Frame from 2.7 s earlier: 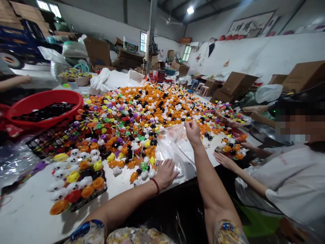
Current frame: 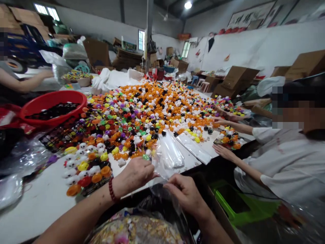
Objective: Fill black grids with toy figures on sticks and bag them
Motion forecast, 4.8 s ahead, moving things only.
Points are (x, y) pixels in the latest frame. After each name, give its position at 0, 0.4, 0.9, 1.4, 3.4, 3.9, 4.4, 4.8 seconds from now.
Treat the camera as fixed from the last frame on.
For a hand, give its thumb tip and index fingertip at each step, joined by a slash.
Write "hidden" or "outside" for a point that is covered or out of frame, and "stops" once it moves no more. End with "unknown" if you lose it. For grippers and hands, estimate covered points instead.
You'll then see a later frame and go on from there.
clear plastic bag: (162, 179) (166, 185) (166, 168) (175, 175) (156, 184) (143, 157) (131, 131) (105, 117)
left hand: (158, 172)/(151, 175) (157, 158)/(147, 164) (145, 153)/(146, 149) (150, 178)/(147, 187) (151, 180)/(143, 191) unknown
right hand: (166, 181)/(168, 190) (173, 167)/(177, 178) (191, 144)/(191, 150) (197, 140)/(195, 147) unknown

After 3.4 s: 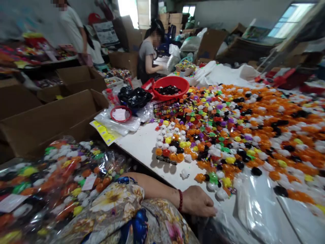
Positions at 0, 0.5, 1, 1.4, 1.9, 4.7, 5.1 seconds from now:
clear plastic bag: (223, 227) (227, 184) (231, 147) (211, 117) (190, 111) (178, 132) (178, 132)
black grid filled with toy figures: (171, 142) (171, 142) (171, 142) (171, 142) (171, 142) (163, 153) (164, 152)

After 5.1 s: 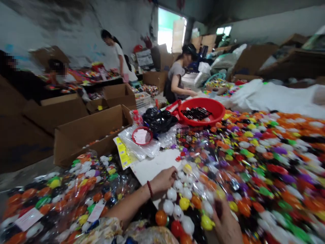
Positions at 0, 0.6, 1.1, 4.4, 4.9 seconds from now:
clear plastic bag: (206, 174) (210, 172) (211, 181) (45, 173) (48, 176)
black grid filled with toy figures: (185, 205) (191, 208) (195, 207) (19, 183) (25, 185)
left hand: (172, 180)/(176, 178) (174, 178)/(166, 183) (168, 192)/(158, 198) unknown
right hand: (210, 205)/(206, 202) (216, 215)/(212, 223) outside (89, 151)/(91, 148) (96, 162)/(100, 157)

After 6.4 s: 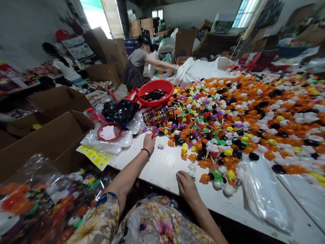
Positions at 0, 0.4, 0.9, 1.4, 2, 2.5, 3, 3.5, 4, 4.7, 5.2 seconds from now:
black plastic grid: (155, 115) (155, 115) (158, 112) (146, 140) (143, 153) (145, 153) (145, 153) (151, 153) (157, 161) (164, 164) (168, 163)
green toy figure on a stick: (217, 176) (217, 176) (217, 176) (217, 176) (217, 176) (217, 176) (215, 174) (167, 154) (181, 136) (172, 145) (169, 154)
left hand: (154, 138)/(155, 135) (158, 135)/(160, 133) (157, 121)/(157, 122) (139, 154)/(143, 155) (153, 161)/(151, 158) (179, 178)/(179, 179) (144, 162)/(153, 158) (154, 165)/(156, 157) (170, 174)/(165, 162) (153, 168)/(157, 164) (159, 178)/(158, 161)
right hand: (179, 177)/(173, 174) (178, 167)/(178, 157) (178, 167)/(175, 163) (178, 166)/(174, 163) (178, 168)/(174, 166) (201, 181)/(196, 174) (217, 168)/(208, 161) (164, 163)/(163, 164) (175, 144)/(176, 145) (167, 158)/(167, 157) (162, 164)/(163, 164)

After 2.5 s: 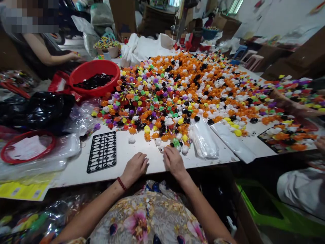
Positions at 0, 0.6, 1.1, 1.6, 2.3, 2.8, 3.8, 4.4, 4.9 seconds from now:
black plastic grid: (102, 151) (102, 151) (112, 149) (121, 153) (128, 152) (132, 150) stops
green toy figure on a stick: (176, 143) (175, 142) (128, 142) (138, 119) (131, 132) (132, 141) (123, 164) (119, 168) (113, 164)
left hand: (147, 159)/(148, 160) (104, 161)/(116, 152) (121, 158)/(121, 150) (139, 159)/(132, 151) (119, 161)/(123, 156) (128, 169)/(123, 153) (122, 171)/(120, 153) (123, 168)/(119, 152) (121, 166)/(117, 160)
right hand: (165, 152)/(160, 148) (176, 136)/(169, 134) (126, 152)/(127, 154) (134, 129)/(137, 130) (129, 146)/(130, 145) (126, 154)/(129, 153) (124, 169)/(124, 169) (131, 158)/(129, 159) (167, 129)/(166, 130)

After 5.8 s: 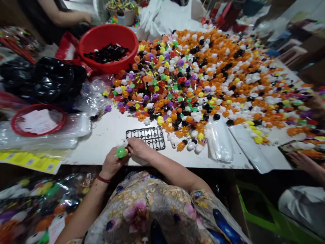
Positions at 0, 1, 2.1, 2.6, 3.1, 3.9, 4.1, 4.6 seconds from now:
orange toy figure on a stick: hidden (194, 125) (149, 127) hidden hidden hidden hidden hidden
white toy figure on a red stick: hidden hidden hidden hidden (175, 132) (142, 132) (133, 131) (128, 134)
right hand: (127, 148)/(125, 149) (190, 130)/(195, 127) (153, 136)/(152, 135) (189, 129)/(184, 123) (178, 128)/(175, 127) (134, 141)/(133, 140) (128, 140)/(127, 139) (127, 139)/(125, 140)

